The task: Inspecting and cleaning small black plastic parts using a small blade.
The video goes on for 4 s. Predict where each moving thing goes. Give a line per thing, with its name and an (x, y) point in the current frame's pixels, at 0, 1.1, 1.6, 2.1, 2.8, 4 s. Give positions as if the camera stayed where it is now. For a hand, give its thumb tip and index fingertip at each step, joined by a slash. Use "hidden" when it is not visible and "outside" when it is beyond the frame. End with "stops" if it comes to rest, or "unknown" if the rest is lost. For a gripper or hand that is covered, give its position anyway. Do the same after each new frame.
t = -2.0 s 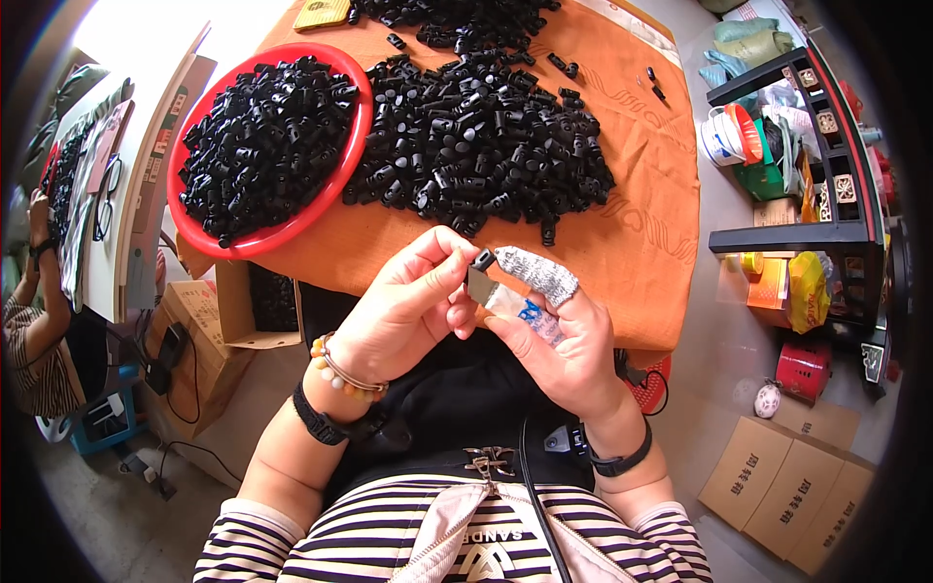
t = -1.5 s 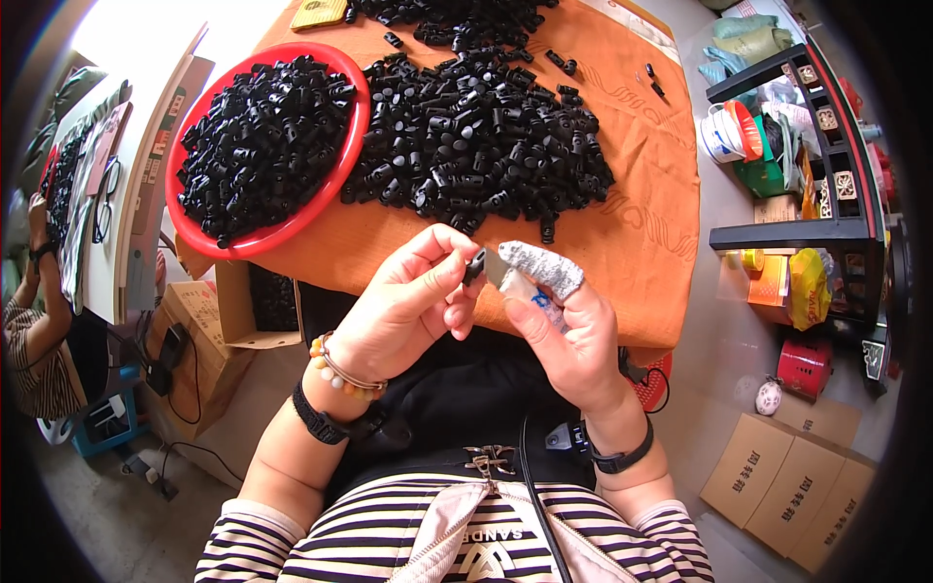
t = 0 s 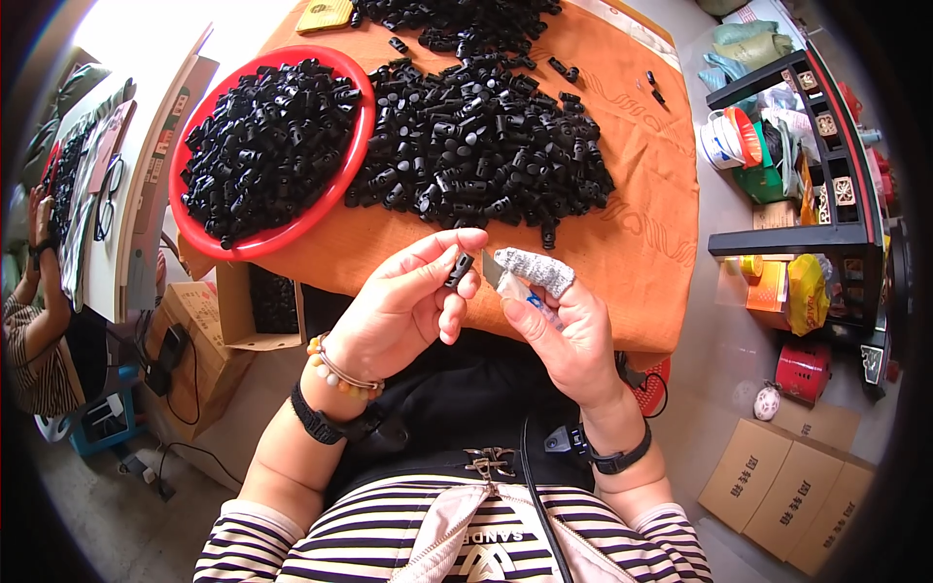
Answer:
small blade with taped handle: (512, 287) (565, 238) (531, 278) (519, 284) (515, 268) (497, 302)
small black plastic part: hidden hidden (514, 290) (479, 265) (487, 283) (470, 269)
left hand: (446, 248)/(479, 239) (289, 175)/(303, 153) (507, 272)/(517, 268) (467, 252)/(496, 243) (478, 257)/(497, 270) (457, 245)/(470, 260)
right hand: (512, 302)/(508, 264) (551, 255)/(585, 214) (515, 304)/(565, 215) (513, 311)/(528, 235) (525, 294)/(527, 238) (496, 316)/(498, 268)

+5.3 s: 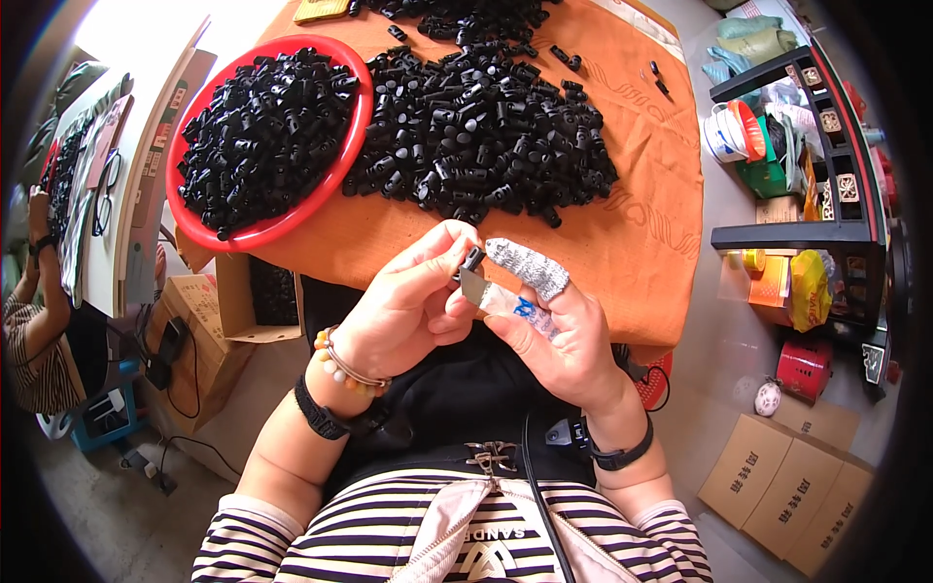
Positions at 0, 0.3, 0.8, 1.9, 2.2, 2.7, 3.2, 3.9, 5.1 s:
small blade with taped handle: (497, 299) (496, 297) (508, 288) (569, 223) (563, 216) (529, 256) (506, 279) (496, 289) (496, 294)
small black plastic part: (551, 217) (551, 217) (551, 217) hidden hidden (509, 264) (473, 252) (472, 257) (471, 261)
left hand: (457, 238)/(471, 250) (457, 239)/(472, 254) (459, 248)/(472, 262) (209, 127)/(233, 91) (344, 179)/(370, 152) (496, 261)/(509, 261) (455, 233)/(476, 235) (455, 237)/(472, 239) (453, 243)/(471, 245)
right hand: (500, 312)/(502, 254) (499, 312)/(496, 254) (510, 305)/(505, 254) (550, 239)/(591, 187) (551, 230)/(582, 190) (512, 281)/(553, 201) (508, 298)/(511, 236) (495, 305)/(493, 248) (495, 315)/(496, 254)

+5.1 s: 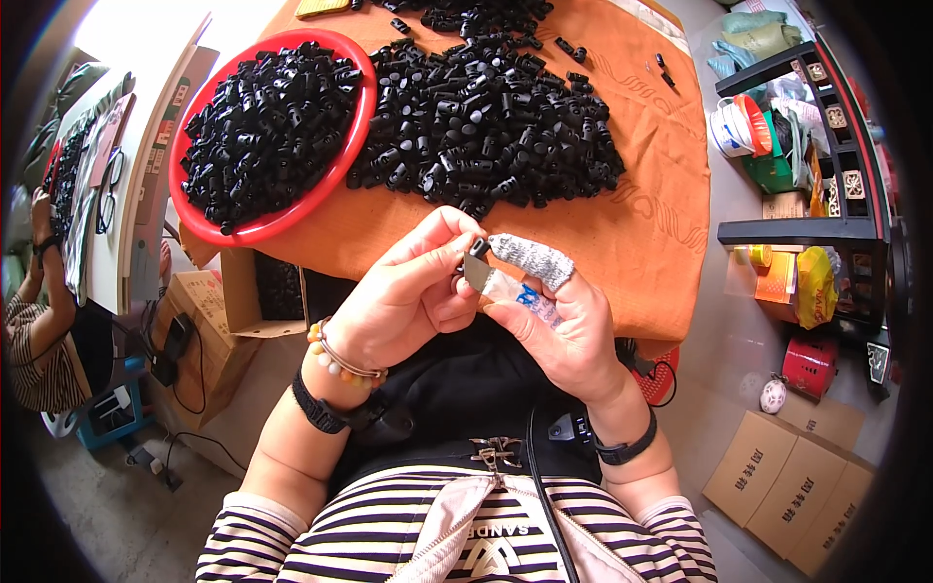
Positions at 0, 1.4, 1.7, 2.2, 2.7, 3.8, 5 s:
small blade with taped handle: (501, 287) (496, 282) (502, 273) (510, 223) (563, 219) (530, 214) (532, 216)
small black plastic part: (475, 254) (470, 248) (463, 260) (493, 280) hidden hidden hidden
left hand: (457, 235)/(476, 238) (454, 233)/(470, 234) (453, 235)/(467, 238) (480, 257)/(493, 259) (212, 130)/(233, 89) (469, 243)/(479, 235) (482, 230)/(481, 185)
right hand: (500, 309)/(501, 247) (497, 303)/(497, 247) (499, 294)/(501, 238) (505, 244)/(525, 187) (544, 233)/(585, 181) (524, 231)/(563, 161) (522, 239)/(550, 167)

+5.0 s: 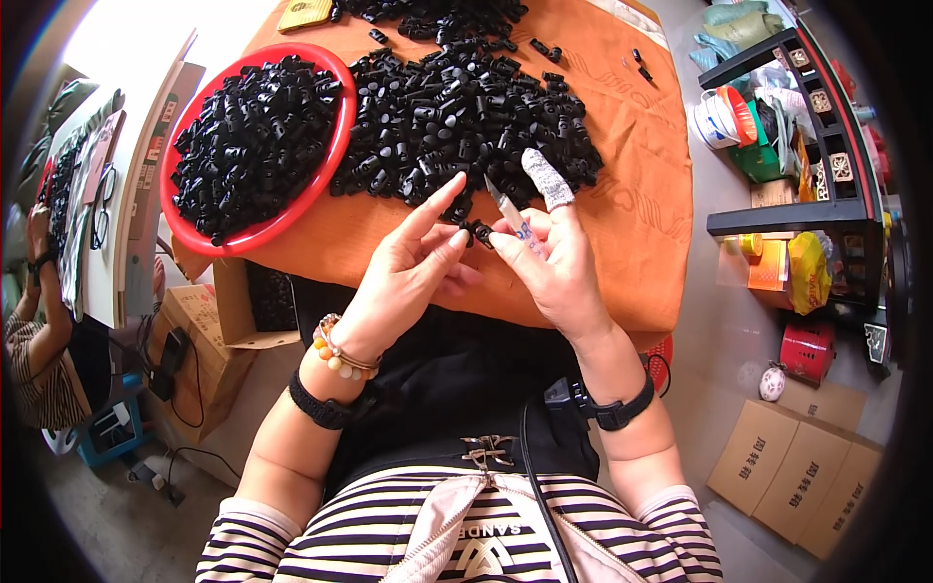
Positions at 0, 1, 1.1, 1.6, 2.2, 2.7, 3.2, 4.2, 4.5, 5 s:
small blade with taped handle: (510, 214) (508, 230) (504, 233) (517, 224) (491, 266) (495, 266) (487, 279) stops
small black plastic part: (481, 233) (483, 246) (477, 249) (480, 239) (474, 237) (459, 251) (466, 242) stops
left hand: (461, 230)/(460, 187) (461, 228)/(480, 224) (453, 225)/(477, 230) (451, 243)/(483, 223) (450, 241)/(480, 215) (445, 249)/(479, 224) (442, 248)/(475, 218) (444, 245)/(474, 219) (436, 251)/(476, 225) (437, 250)/(475, 225)
right hand: (501, 237)/(527, 165) (499, 254)/(519, 183) (499, 260)/(516, 192) (521, 246)/(533, 180) (492, 286)/(496, 232) (492, 286)/(497, 236) (488, 297)/(493, 236) stops

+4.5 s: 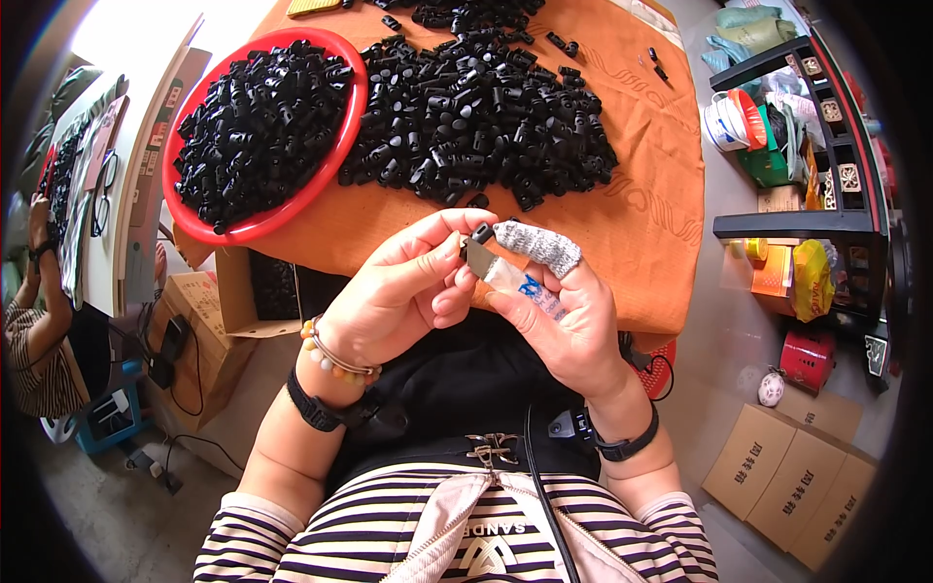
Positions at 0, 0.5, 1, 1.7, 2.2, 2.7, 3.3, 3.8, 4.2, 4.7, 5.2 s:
small blade with taped handle: (503, 274) (503, 275) (501, 277) (500, 274) (504, 266) (503, 272) (511, 216) (550, 219) (514, 226) (533, 241) (512, 239)
small black plastic part: (477, 239) (477, 239) (477, 240) (473, 239) (469, 239) (473, 237) (480, 268) (309, 131) hidden hidden hidden
small black plastic part: hidden hidden hidden hidden hidden hidden hidden (509, 229) (502, 234) (506, 264) (478, 243)
left hand: (450, 245)/(490, 220) (451, 244)/(489, 220) (450, 245)/(489, 221) (448, 244)/(484, 217) (445, 246)/(484, 216) (447, 244)/(485, 214) (465, 260)/(502, 236) (288, 152)/(310, 112) (274, 144)/(279, 104) (484, 269)/(497, 236) (481, 250)/(493, 240)
right hand: (504, 292)/(506, 233) (506, 295)/(508, 235) (506, 297)/(506, 235) (505, 291)/(500, 237) (505, 288)/(501, 240) (501, 294)/(503, 237) (501, 239)/(516, 176) (527, 240)/(559, 184) (504, 245)/(533, 180) (524, 279)/(542, 187) (522, 262)/(529, 192)

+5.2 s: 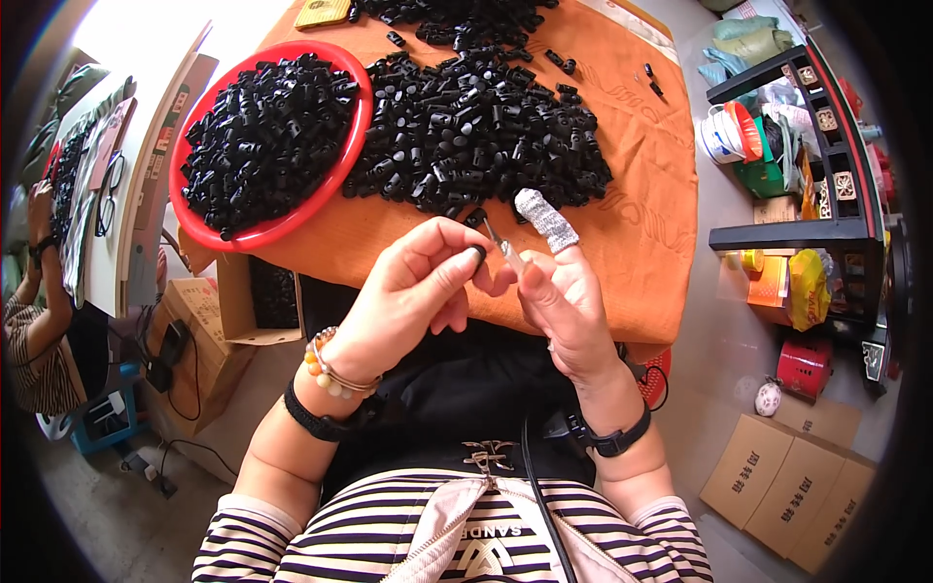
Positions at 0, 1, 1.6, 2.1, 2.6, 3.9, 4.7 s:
small blade with taped handle: (509, 252) (485, 291) (489, 288) (486, 295) (484, 296) (482, 297) (507, 267)
small black plastic part: (477, 255) (456, 260) (450, 270) (459, 261) stops
left hand: (479, 262)/(491, 253) (437, 238)/(462, 241) stops
right hand: (518, 274)/(527, 206) (485, 310)/(483, 250) (488, 309)/(485, 258) (483, 318)/(489, 248) (481, 321)/(488, 250) (486, 318)/(487, 254) (509, 285)/(514, 222)

